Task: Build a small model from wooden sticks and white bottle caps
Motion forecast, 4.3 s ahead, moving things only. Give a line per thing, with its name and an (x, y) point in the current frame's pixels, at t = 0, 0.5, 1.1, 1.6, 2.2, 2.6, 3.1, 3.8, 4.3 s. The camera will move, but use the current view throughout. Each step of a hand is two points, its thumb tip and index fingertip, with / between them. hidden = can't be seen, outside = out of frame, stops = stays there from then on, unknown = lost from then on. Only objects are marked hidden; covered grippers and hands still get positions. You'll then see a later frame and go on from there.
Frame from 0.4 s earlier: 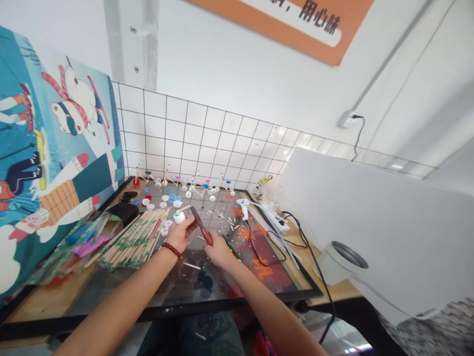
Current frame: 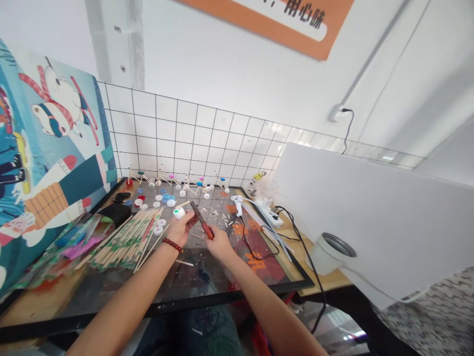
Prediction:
red-handled pliers: (202, 222) (204, 219) (201, 225) (202, 230) (223, 227) (228, 228) hidden hidden hidden
white bottle cap with attached sticks: (179, 212) (186, 212) (180, 211) (177, 207) (177, 212) (187, 219) (191, 221) stops
short wooden stick piece: hidden hidden hidden hidden (203, 229) hidden hidden (205, 220) (203, 220)
left hand: (196, 211)/(189, 212) (202, 211)/(195, 212) (196, 209)/(189, 212) (193, 206)/(186, 209) (192, 212)/(189, 213) (201, 221)/(199, 221) (205, 223)/(203, 223) (202, 223)/(196, 217) (200, 221)/(196, 217)
right hand: (202, 238)/(202, 233) (201, 232)/(204, 237) (195, 237)/(195, 232) (194, 242)/(197, 238) (222, 237)/(228, 232) (228, 235)/(233, 230) (210, 224)/(208, 219) (210, 215)/(205, 217) (208, 218)/(206, 218)

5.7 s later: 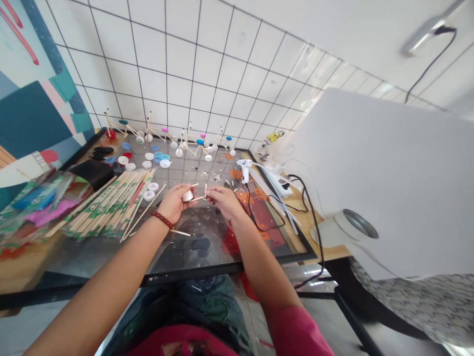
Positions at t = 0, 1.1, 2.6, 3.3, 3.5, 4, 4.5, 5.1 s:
white bottle cap with attached sticks: (187, 196) (189, 198) (192, 232) (192, 232) (192, 232) (211, 196) (201, 197) (197, 207)
short wooden stick piece: (206, 190) (202, 193) (201, 189) (218, 185) (218, 186) (220, 188) (221, 190) (211, 201)
left hand: (192, 185)/(192, 187) (197, 186)/(196, 189) (201, 187)/(195, 193) (194, 179)/(191, 187) (181, 171)/(178, 180) (201, 195)/(198, 179) (205, 190)/(201, 191) (208, 197)/(205, 198)
right hand: (203, 192)/(205, 194) (199, 193)/(201, 195) (206, 189)/(205, 192) (212, 186)/(207, 190) (194, 231)/(190, 221) (213, 189)/(210, 196) (217, 182)/(218, 191) (208, 195)/(209, 196)

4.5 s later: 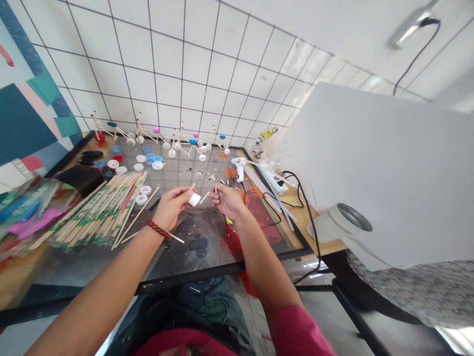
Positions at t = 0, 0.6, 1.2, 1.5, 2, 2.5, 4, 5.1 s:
white bottle cap with attached sticks: (194, 199) (191, 208) (190, 209) (189, 210) (189, 210) (189, 211) (188, 202) (188, 206)
short wooden stick piece: (216, 190) (206, 202) (203, 205) (201, 205) (201, 205) (201, 205) (196, 193) (195, 199)
left hand: (198, 191)/(194, 192) (202, 197)/(199, 199) (204, 199)/(198, 199) (205, 199)/(199, 199) (203, 199)/(199, 201) (204, 200)/(199, 201) (196, 191)/(191, 190) (199, 192)/(192, 192)
right hand: (211, 182)/(213, 191) (202, 196)/(204, 196) (198, 202)/(200, 200) (197, 208)/(203, 199) (197, 208)/(202, 200) (198, 209)/(201, 202) (192, 197)/(196, 199) (192, 198)/(196, 197)

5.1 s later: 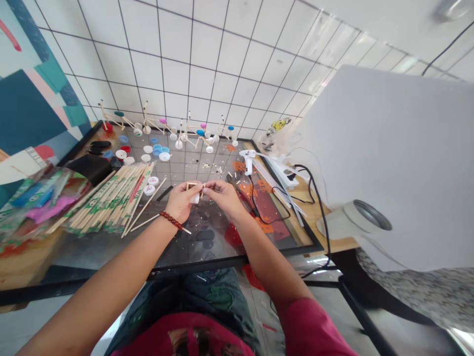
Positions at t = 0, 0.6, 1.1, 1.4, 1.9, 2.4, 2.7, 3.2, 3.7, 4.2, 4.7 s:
red-handled pliers: (233, 182) (233, 182) (233, 182) (233, 182) (234, 192) (233, 190) (217, 198) (217, 199) (217, 203) stops
white bottle cap with attached sticks: (195, 198) (194, 196) (196, 199) (193, 199) (189, 196) (190, 198) (194, 202) (195, 204) stops
short wooden stick piece: (203, 191) (204, 190) (206, 181) (210, 191) (207, 187) (207, 187) hidden hidden hidden hidden hidden
left hand: (206, 184)/(199, 184) (202, 181)/(200, 184) (210, 193)/(204, 189) (207, 190)/(197, 189) (202, 185)/(197, 182) (205, 189)/(200, 185) (209, 194)/(204, 190) (208, 199)/(204, 195) (209, 201)/(204, 198) stops
right hand: (199, 190)/(203, 189) (205, 184)/(208, 182) (209, 179)/(211, 185) (209, 192)/(208, 194) (233, 203)/(244, 205) (231, 193)/(238, 204) (226, 216)/(220, 208) (230, 222)/(221, 211) (229, 224)/(222, 216) stops

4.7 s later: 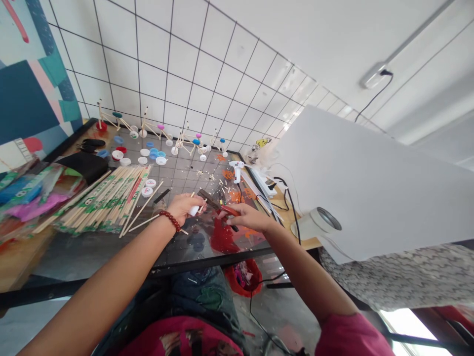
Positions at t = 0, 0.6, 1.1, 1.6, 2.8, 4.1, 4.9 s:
red-handled pliers: (217, 206) (217, 206) (216, 206) (218, 206) (213, 204) (218, 196) (213, 187)
white bottle cap with attached sticks: (194, 210) (193, 210) (192, 207) (192, 207) (191, 207) (189, 201) (195, 204)
left hand: (209, 204)/(202, 201) (207, 205)/(196, 200) (207, 201)/(197, 198) (209, 196)/(203, 198) (207, 202)/(203, 193) (205, 194)/(199, 190) (210, 196)/(203, 194)
right hand: (227, 226)/(220, 220) (228, 226)/(221, 222) (228, 220)/(223, 222) (230, 221)/(227, 217) (220, 216)/(220, 215) (219, 205)/(227, 200) (202, 191)/(204, 200)

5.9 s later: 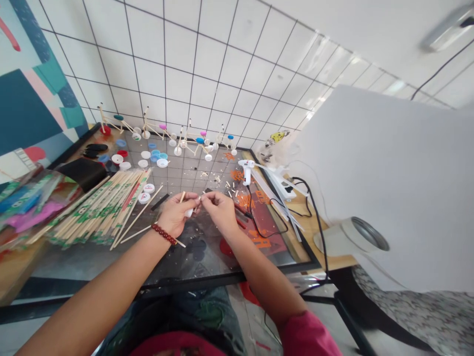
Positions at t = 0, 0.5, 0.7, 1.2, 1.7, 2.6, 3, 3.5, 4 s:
white bottle cap with attached sticks: (189, 212) (176, 201) (182, 208) (187, 213) (188, 215) (187, 212) (190, 209) (194, 221) (193, 218)
short wooden stick piece: hidden (200, 205) (205, 198) (203, 201) (202, 204) (200, 201) (199, 197) (200, 196) hidden
left hand: (204, 200)/(195, 197) (187, 191)/(183, 186) (197, 200)/(193, 193) (204, 201)/(200, 200) (208, 202)/(200, 203) (205, 200)/(199, 200) (204, 196)/(197, 196) (203, 195)/(197, 196) (196, 195)/(194, 192)
right hand: (201, 198)/(199, 201) (205, 204)/(204, 205) (207, 202)/(204, 204) (202, 202)/(204, 203) (198, 205)/(202, 207) (197, 206)/(200, 204) (197, 198)/(200, 200) (196, 202)/(199, 201) (196, 207)/(196, 210)

